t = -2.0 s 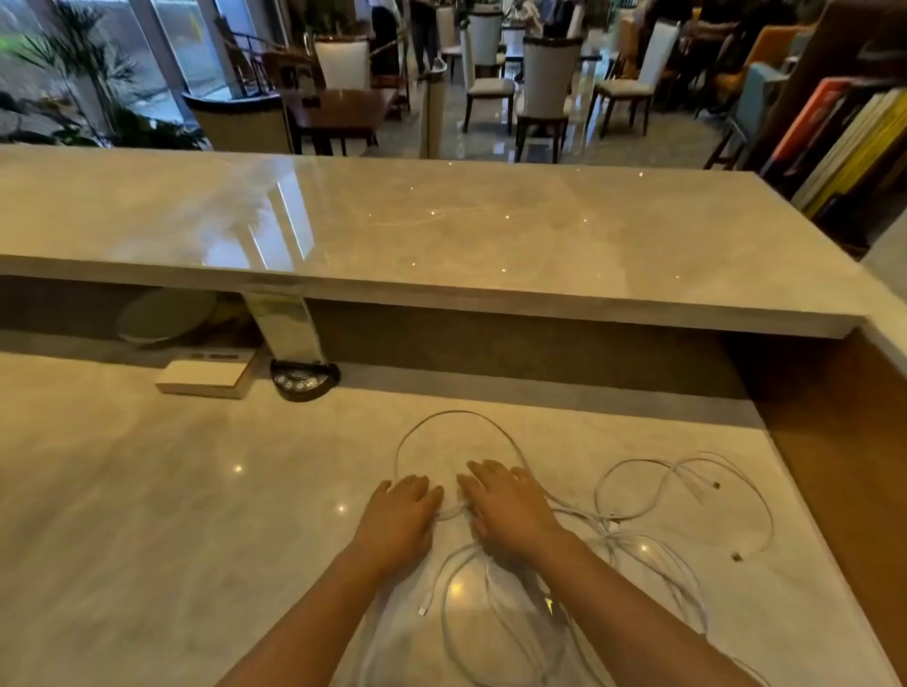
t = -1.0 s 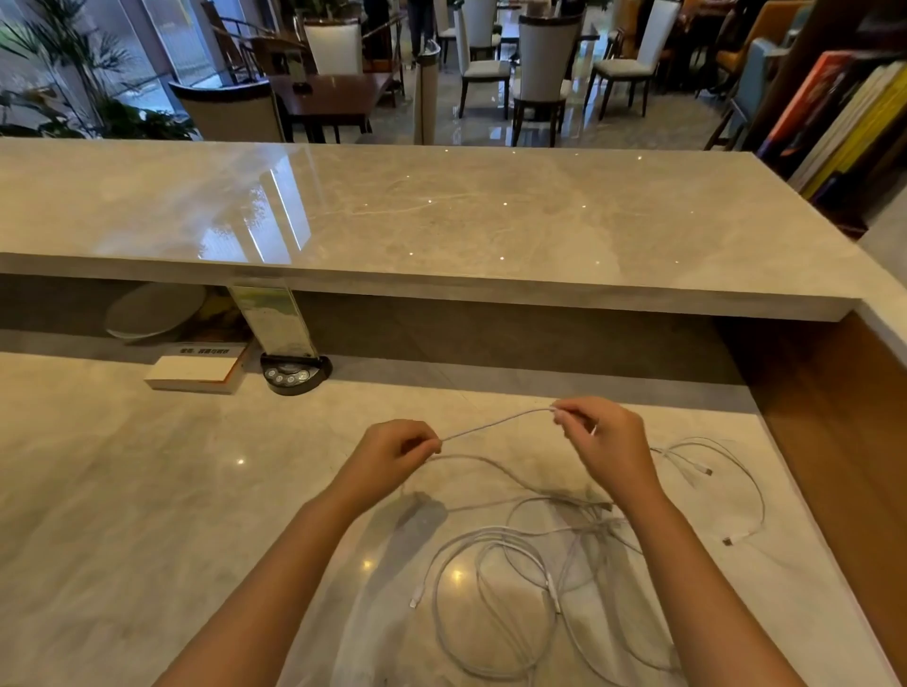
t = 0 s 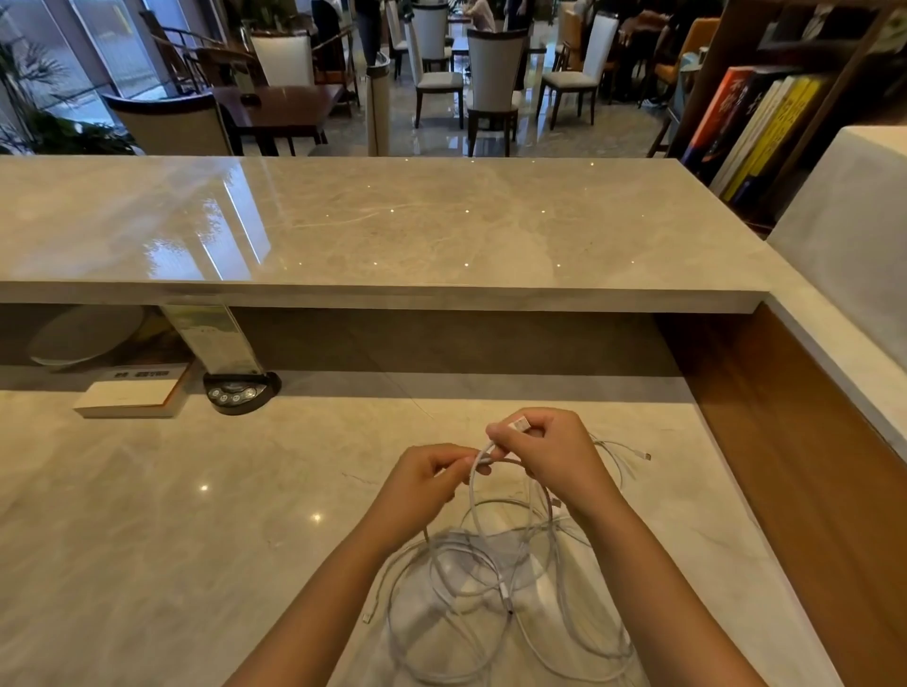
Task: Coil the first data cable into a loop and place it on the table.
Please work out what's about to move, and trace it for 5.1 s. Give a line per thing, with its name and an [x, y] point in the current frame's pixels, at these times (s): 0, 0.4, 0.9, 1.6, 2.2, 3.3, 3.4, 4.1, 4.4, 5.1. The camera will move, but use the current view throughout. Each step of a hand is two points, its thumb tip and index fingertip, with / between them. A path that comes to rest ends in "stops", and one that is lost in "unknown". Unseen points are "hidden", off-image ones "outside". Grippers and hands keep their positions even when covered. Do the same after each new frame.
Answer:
white data cable: [499, 475] [494, 476] [486, 468] [486, 444] [493, 456] [429, 417] [441, 432] [447, 438] [451, 436] [426, 413]
left hand: [474, 455]/[496, 459] [472, 449]/[481, 479] [460, 433]/[478, 449] [462, 432]/[489, 449] [468, 440]/[494, 450] [404, 390]/[425, 391] [412, 402]/[434, 405] [424, 429]/[442, 425] [438, 424]/[463, 421] [394, 402]/[409, 399]
right hand: [489, 425]/[486, 443] [496, 424]/[502, 419] [507, 441]/[500, 407] [536, 430]/[537, 426] [549, 422]/[547, 420] [560, 470]/[562, 480] [559, 435]/[569, 450] [489, 403]/[463, 400] [457, 460]/[443, 436] [532, 480]/[519, 497]

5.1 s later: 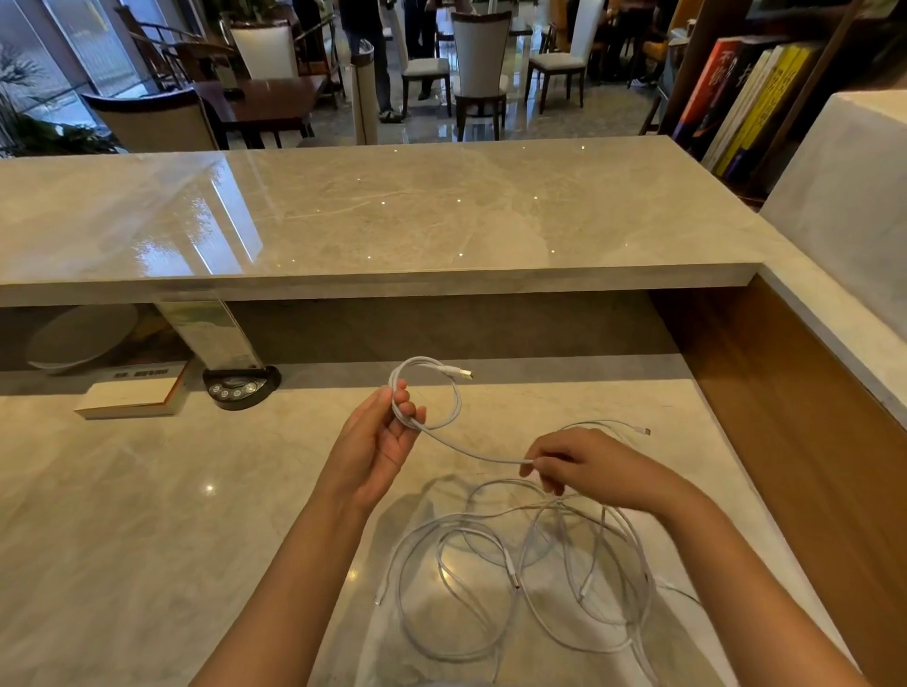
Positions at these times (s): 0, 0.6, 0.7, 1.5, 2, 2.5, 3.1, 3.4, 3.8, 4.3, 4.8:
white data cable: [427, 397] [456, 433] [461, 436] [458, 427] [451, 430] [475, 446] [458, 413] [450, 413] [451, 410] [484, 439] [496, 469]
left hand: [395, 386]/[410, 383] [431, 410]/[448, 415] [436, 416]/[455, 419] [445, 418]/[467, 406] [438, 426]/[455, 421] [455, 443]/[464, 434] [436, 421]/[449, 416] [424, 415]/[436, 405] [423, 414]/[437, 406] [461, 436]/[476, 431] [469, 460]/[494, 457]
right hand: [535, 458]/[522, 474] [543, 389]/[560, 403] [529, 367]/[541, 381] [465, 414]/[450, 398] [465, 468]/[437, 430] [495, 421]/[486, 427] [494, 409]/[511, 399] [453, 480]/[448, 485] [504, 478]/[496, 428] [509, 431]/[485, 390] [517, 419]/[497, 412]

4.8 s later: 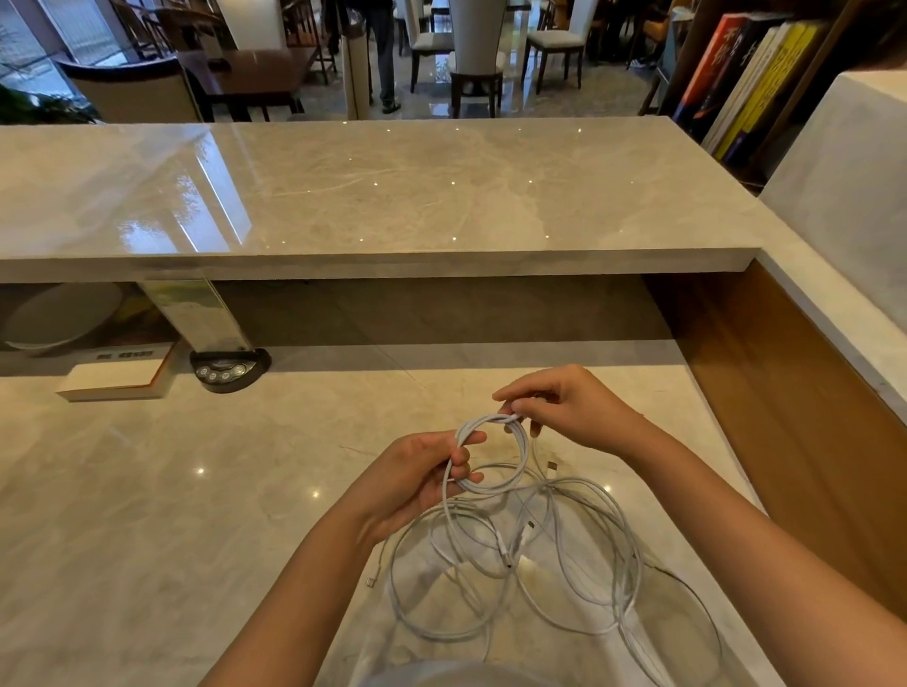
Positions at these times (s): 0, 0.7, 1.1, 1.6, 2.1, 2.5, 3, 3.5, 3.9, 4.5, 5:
white data cable: [490, 453] [467, 409] [470, 411] [481, 417] [501, 422] [500, 425] [509, 436] [505, 444] [516, 464] [511, 450] [503, 460]
left hand: [463, 444]/[488, 441] [435, 410]/[446, 406] [438, 411]/[446, 409] [456, 416]/[465, 413] [468, 418]/[481, 417] [467, 419]/[482, 420] [476, 427]/[487, 432] [479, 423]/[490, 433] [494, 439]/[514, 451] [478, 437]/[490, 418] [484, 472]/[477, 431]
right hand: [512, 404]/[491, 396] [539, 433]/[530, 434] [535, 448]/[506, 430] [502, 425]/[498, 417] [601, 374]/[598, 364] [544, 372]/[538, 351] [539, 408]/[519, 416] [490, 414]/[485, 395] [480, 409]/[502, 430] [521, 420]/[520, 434] [527, 440]/[525, 451]

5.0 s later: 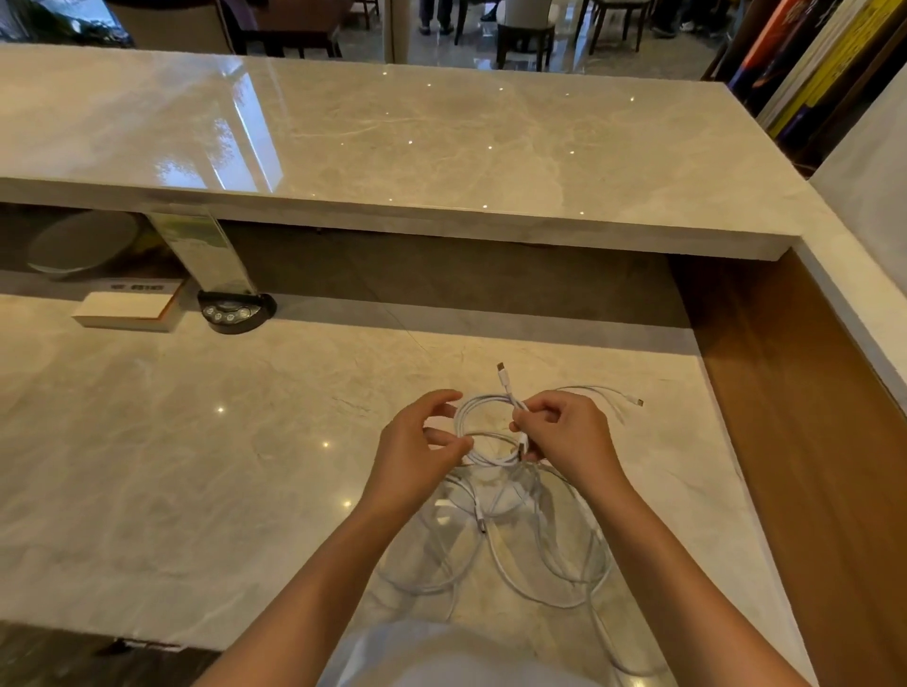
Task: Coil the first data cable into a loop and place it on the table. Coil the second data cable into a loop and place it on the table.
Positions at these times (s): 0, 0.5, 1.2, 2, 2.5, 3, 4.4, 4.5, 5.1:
white data cable: [490, 429] [420, 479] [292, 521] [295, 529] [278, 518] stops
white data cable: [527, 531] [527, 531] [527, 531] [527, 531] [527, 531] [466, 541] [640, 577] [665, 602] [588, 468]
left hand: [466, 438]/[464, 397] [385, 485]/[398, 452] [281, 553]/[271, 488] [266, 554]/[276, 508] [358, 535]/[363, 488] [449, 502]/[471, 461] [534, 402]/[557, 406] [556, 424]/[575, 438] [517, 403]/[548, 421]
right hand: [515, 412]/[511, 423] [443, 469]/[449, 475] [311, 517]/[318, 495] [295, 586]/[311, 523] [463, 530]/[470, 502] [492, 488]/[485, 489] [571, 465]/[584, 478] [550, 443]/[564, 469] [566, 348]/[558, 353]

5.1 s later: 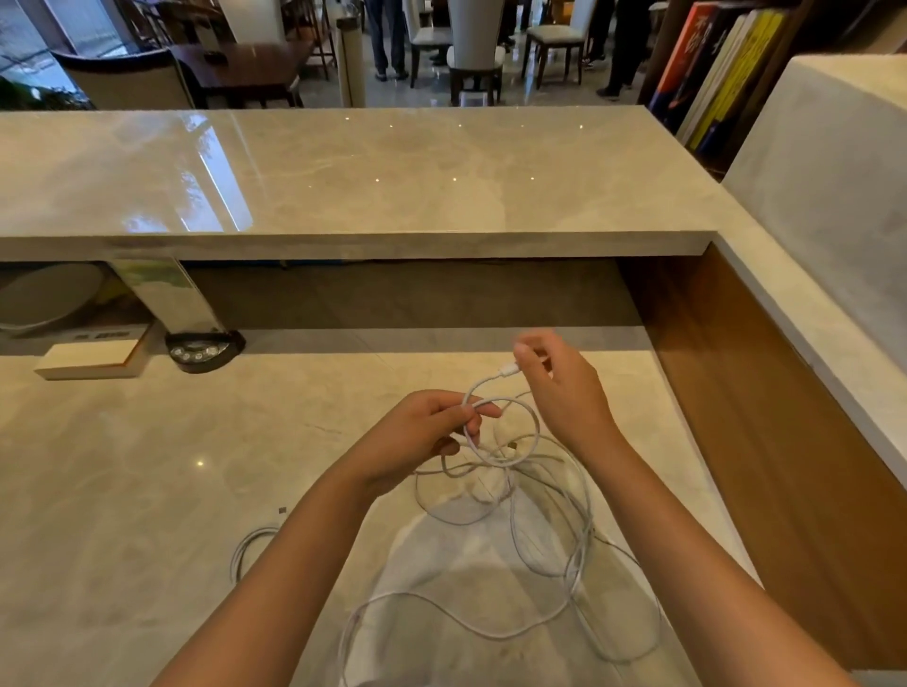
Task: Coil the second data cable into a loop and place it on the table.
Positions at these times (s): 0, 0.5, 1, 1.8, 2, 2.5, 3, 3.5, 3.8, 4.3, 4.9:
white data cable: [500, 425] [441, 400] [449, 388] [456, 411] [462, 403] [458, 407] [461, 404] [470, 394] [440, 349] [399, 356] [416, 374]
left hand: [473, 402]/[502, 415] [448, 400]/[473, 406] [441, 387]/[458, 379] [460, 399]/[483, 398] [461, 395]/[485, 407] [453, 399]/[475, 408] [452, 393]/[471, 399] [457, 393]/[481, 398] [433, 358]/[450, 357] [390, 347]/[410, 349] [420, 375]/[437, 380]
right hand: [512, 346]/[508, 352] [484, 399]/[469, 384] [498, 376]/[485, 364] [483, 390]/[474, 391] [490, 382]/[483, 384] [502, 398]/[491, 383] [504, 377]/[495, 374] [512, 364]/[506, 357] [481, 393]/[460, 393] [540, 395]/[547, 414] [496, 312]/[476, 329]

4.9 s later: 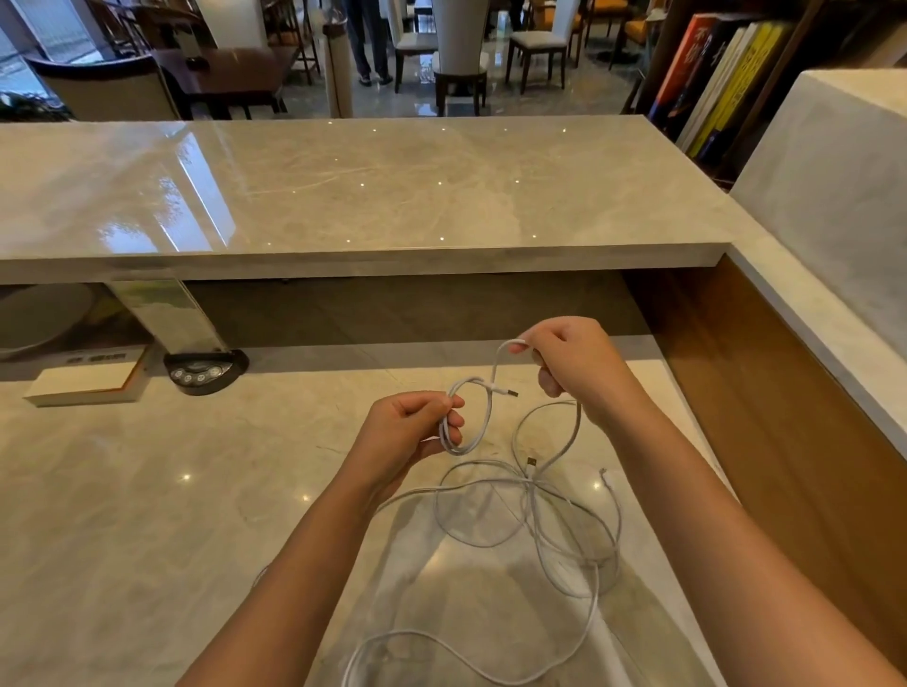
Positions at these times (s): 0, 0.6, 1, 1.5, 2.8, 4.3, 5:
white data cable: [472, 414] [461, 391] [428, 380] [476, 437] [435, 396] [483, 424] [498, 420]
left hand: [447, 398]/[465, 404] [436, 393]/[460, 388] [394, 369]/[407, 363] [449, 415]/[462, 422] [407, 387]/[422, 383] [461, 413]/[471, 409] [468, 401]/[488, 411]
right hand: [525, 333]/[504, 351] [455, 450]/[444, 401] [501, 459]/[498, 457] [525, 356]/[554, 366] [520, 443]/[517, 442] [510, 413]/[507, 419] [571, 386]/[566, 376]

